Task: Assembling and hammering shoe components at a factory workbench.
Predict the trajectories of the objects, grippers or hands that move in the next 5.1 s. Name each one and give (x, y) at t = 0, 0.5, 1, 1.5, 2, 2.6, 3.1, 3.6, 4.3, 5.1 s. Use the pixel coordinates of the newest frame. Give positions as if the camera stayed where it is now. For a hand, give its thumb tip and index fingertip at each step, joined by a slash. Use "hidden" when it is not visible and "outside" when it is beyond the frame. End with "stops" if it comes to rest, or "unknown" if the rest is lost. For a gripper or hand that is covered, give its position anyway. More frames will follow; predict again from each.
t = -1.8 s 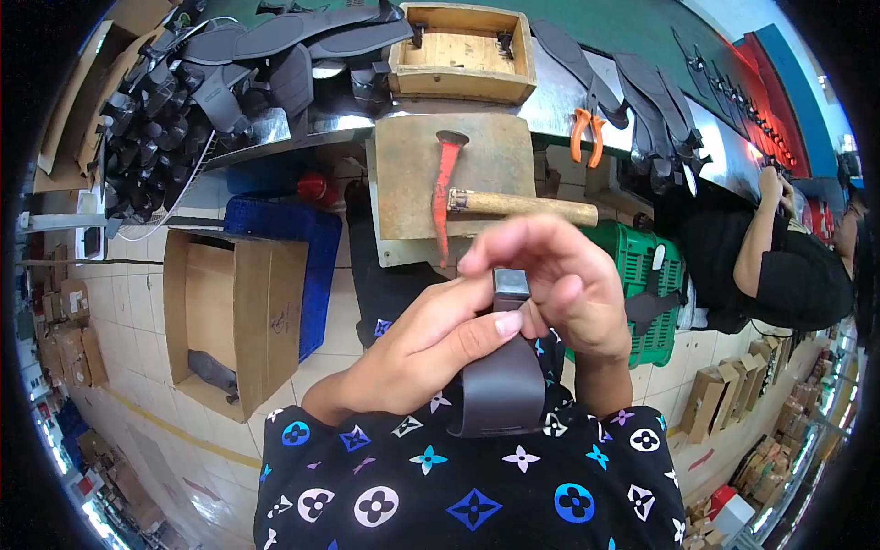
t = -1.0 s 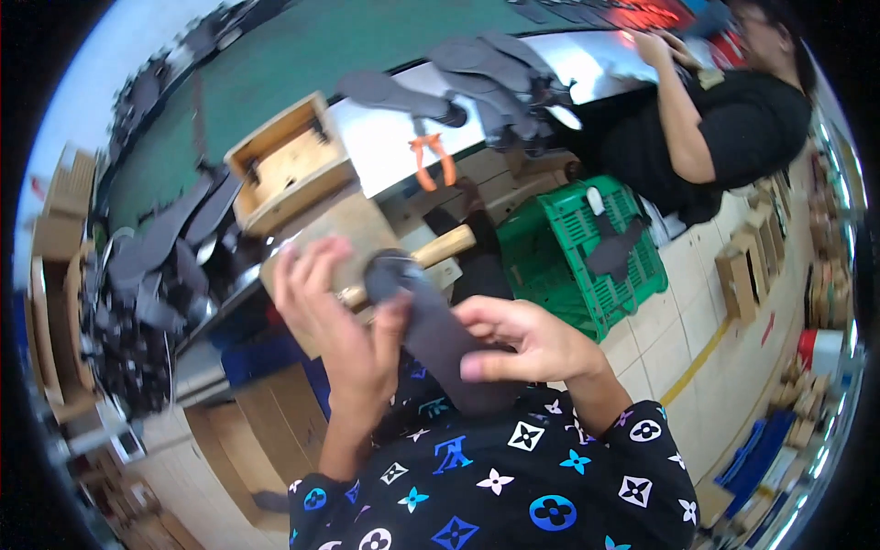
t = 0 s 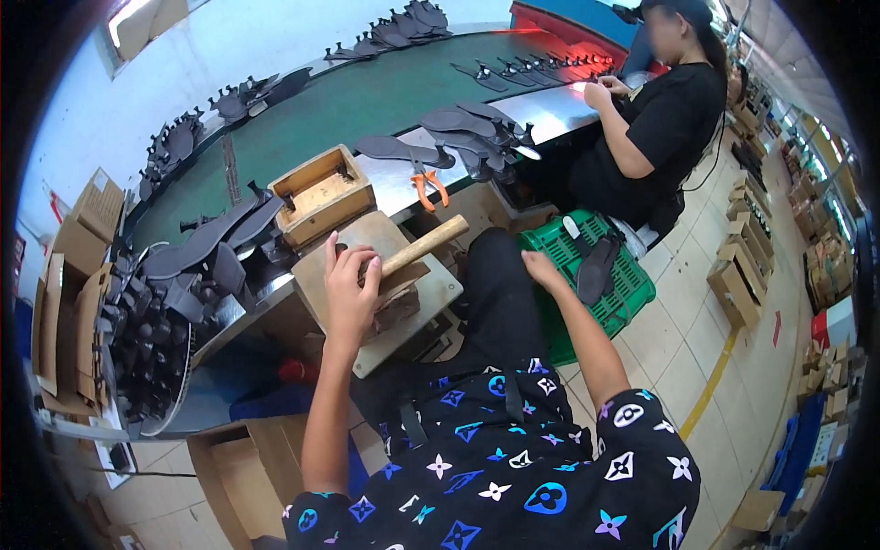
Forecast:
black heeled shoe sole: hidden hidden hidden hidden (521, 270) (338, 347) (365, 307) stops
red-headed hammer with wooden handle: (406, 256) (406, 256) (406, 256) (406, 256) (406, 256) (395, 282) (580, 264) (518, 279) (558, 206) (579, 235)
left hand: (374, 261)/(373, 261) (376, 270)/(374, 268) (374, 269)/(373, 266) (379, 266)/(379, 262) (398, 286)/(368, 242) (295, 324)/(283, 270) (345, 231)/(315, 206) (321, 180)/(319, 183) (336, 175)/(333, 171) (335, 171)/(333, 171)
right hand: (519, 255)/(521, 262) (465, 177)/(463, 183) (476, 188)/(475, 188) (516, 210)/(518, 206) (545, 241)/(545, 229) (409, 300)/(392, 262) (548, 275)/(544, 279) (500, 296)/(497, 295) (511, 210)/(498, 203) (541, 249)/(526, 238)

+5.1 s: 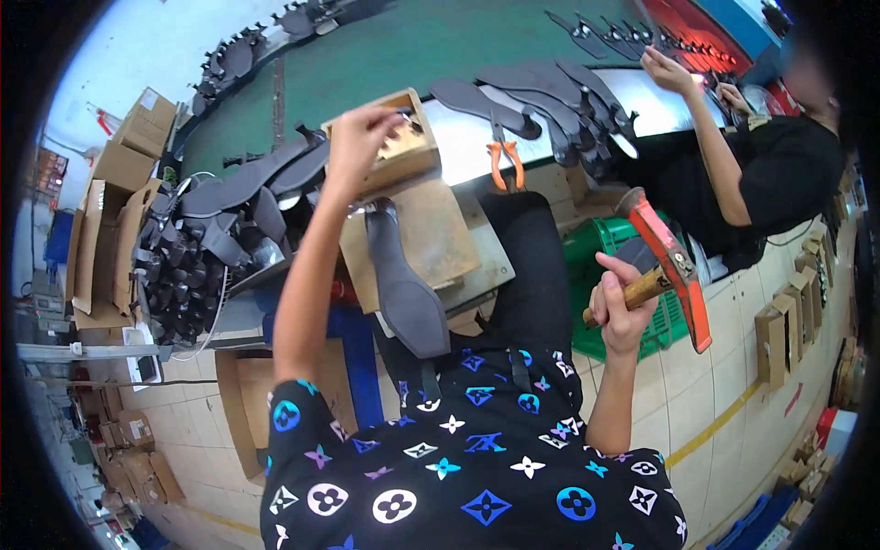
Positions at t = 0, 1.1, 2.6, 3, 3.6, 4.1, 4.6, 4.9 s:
red-headed hammer with wooden handle: (652, 280) (494, 179) (470, 218) (474, 227) (477, 236) (470, 202) (505, 197) (510, 196)
small black heel tip with pin: (403, 117) (436, 210) (421, 211) (422, 214) (424, 220) (441, 218) (455, 217) (458, 216)
left hand: (400, 119)/(399, 117) (336, 256)/(326, 228) (422, 409)/(411, 373) (405, 418)/(392, 377) (380, 428)/(368, 377) (312, 425)/(290, 364) (319, 422)/(288, 352) (337, 443)/(273, 377)
right hand: (607, 276)/(597, 257) (446, 223)/(444, 208) (429, 220)/(430, 208) (436, 219)/(439, 205) (437, 224)/(440, 213) (433, 223)/(435, 208) (467, 225)/(469, 212) (471, 223)/(473, 209)

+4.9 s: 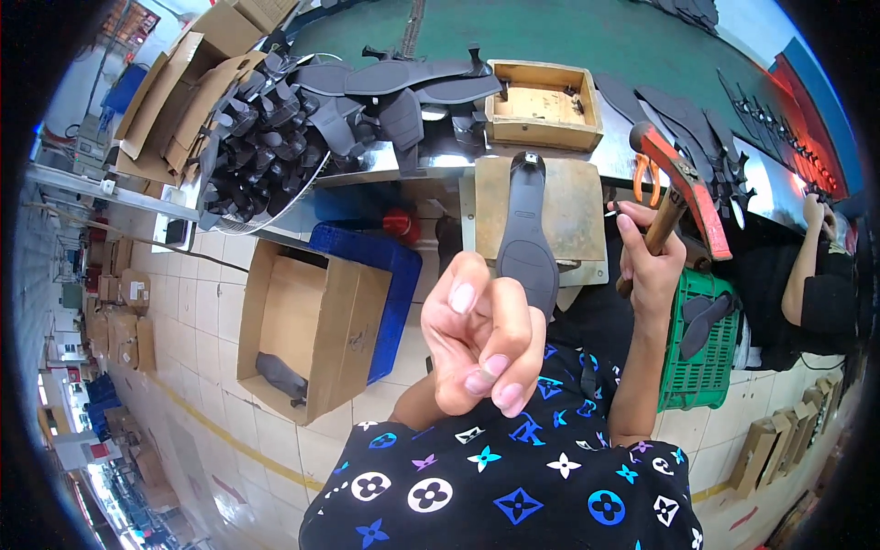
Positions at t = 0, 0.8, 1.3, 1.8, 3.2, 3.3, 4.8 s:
black heeled shoe sole: (525, 234) (525, 234) (525, 234) (525, 234) (543, 253) stops
red-headed hammer with wooden handle: (668, 213) (664, 211) (666, 215) (660, 213) (553, 154) (557, 156) (581, 185)
left hand: (489, 396)/(456, 291) (499, 367)/(463, 293) (537, 415)/(457, 306) (572, 319)/(490, 211) (558, 184)/(546, 160) (558, 183)/(546, 160) (551, 175)/(554, 163)
right hand: (623, 220)/(624, 208) (619, 220)/(621, 208) (624, 221)/(623, 209) (621, 221)/(620, 211) (576, 185)/(568, 162) (571, 181)/(566, 159) (581, 222)/(587, 201)

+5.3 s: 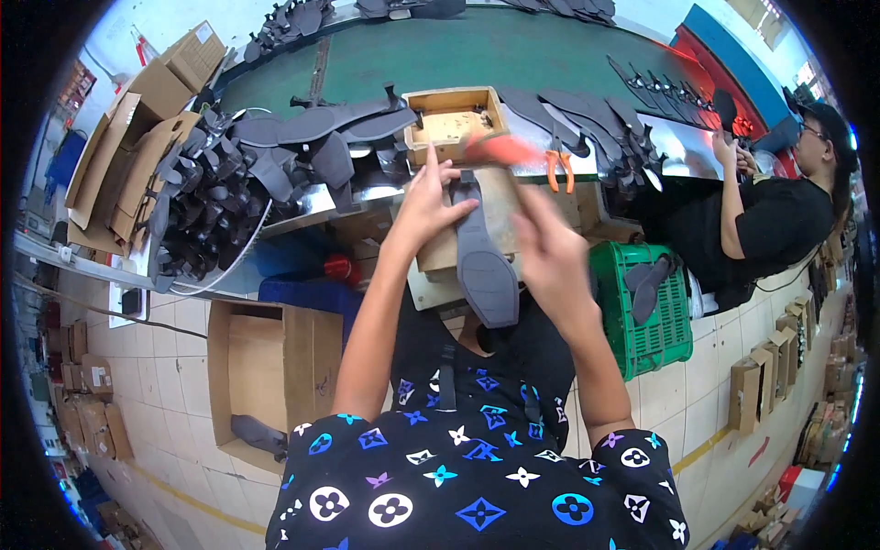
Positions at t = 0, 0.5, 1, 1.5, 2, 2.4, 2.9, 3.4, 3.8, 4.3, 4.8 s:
black heeled shoe sole: (481, 254) (485, 250) (494, 379) (514, 343) (530, 327) (567, 308) (336, 84) hidden hidden hidden hidden
red-headed hammer with wooden handle: (520, 186) (503, 195) (476, 201) (484, 213) stops
left hand: (475, 204)/(425, 139) (467, 207)/(453, 164) (483, 276)/(498, 278) (526, 282)/(548, 314) (530, 269)/(538, 272) (538, 242)/(531, 252) (271, 109)/(272, 124) (148, 186)/(141, 199) (142, 205)/(129, 215) (162, 246)/(137, 218) (310, 221)/(297, 190)
right hand: (518, 222)/(519, 191) (512, 223)/(512, 200) (496, 221)/(492, 200) (547, 268)/(510, 248) (537, 256)/(510, 231) (532, 226)/(510, 218) (757, 302)/(699, 220) (814, 357)/(790, 311) (787, 505)/(766, 531) (703, 496)/(666, 498) (582, 492)/(571, 469)

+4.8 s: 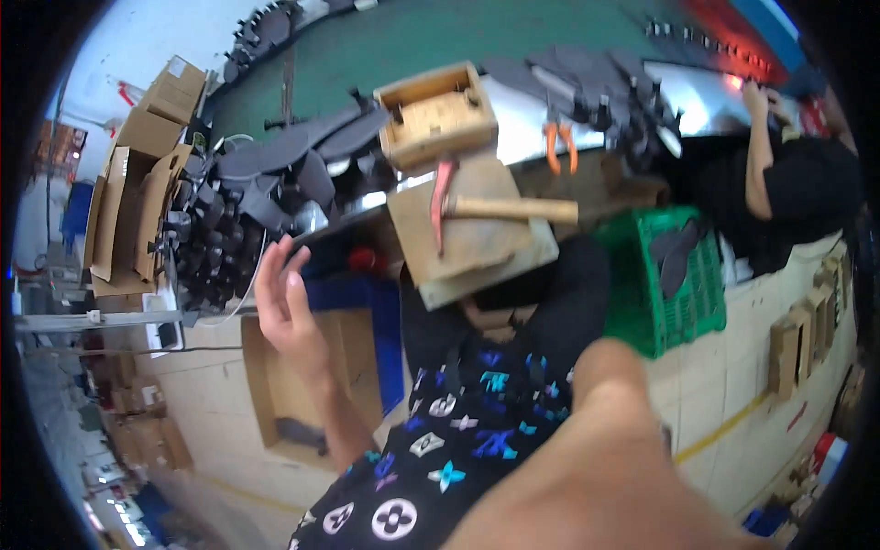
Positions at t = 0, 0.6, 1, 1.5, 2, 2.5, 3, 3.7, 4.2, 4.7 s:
small wooden box: (436, 114) (416, 121) (421, 113) (413, 128) (411, 128) (411, 128) (445, 102) (398, 107) stops
bunch of black heeled shoe soles: (305, 151) (305, 151) (305, 151) (305, 151) (307, 158) (311, 162) (295, 181) (299, 189) (298, 183) (287, 178)
left hand: (284, 277)/(267, 249) (411, 159)/(412, 144) (392, 128)/(395, 115) (404, 160)/(406, 146) (335, 137)/(312, 136) (317, 140)/(304, 137) (268, 162)/(261, 172) (330, 214)/(294, 223) (339, 219)/(294, 215) (315, 204)/(292, 220)
right hand: (543, 532)/(547, 499) (593, 297)/(593, 329) (592, 292)/(585, 316) (577, 299)/(572, 321) (569, 293)/(567, 312) (447, 229)/(452, 231) (449, 135)/(448, 125) (331, 187)/(318, 186) (339, 181)/(321, 185) (338, 153)/(333, 144)

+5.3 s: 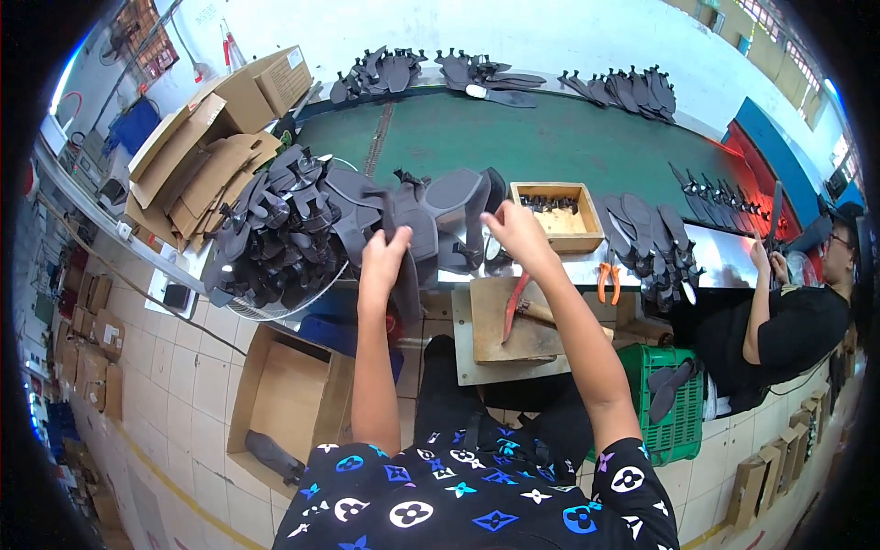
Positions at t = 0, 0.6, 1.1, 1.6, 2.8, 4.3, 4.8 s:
bunch of black heeled shoe soles: (429, 220) (438, 223) (445, 234) (445, 222) (424, 223) (284, 175) (253, 200)
left hand: (414, 229)/(399, 239) (438, 209)/(423, 226) (432, 218)/(388, 232) (417, 176)/(417, 183) (408, 210)/(396, 220) (238, 182)/(236, 193) (207, 186)/(209, 186)
right hand: (488, 225)/(504, 220) (472, 212)/(478, 218) (460, 211)/(472, 211) (461, 202)/(466, 207) (469, 195)/(469, 210) (281, 148)/(302, 146) (666, 217)/(664, 229)

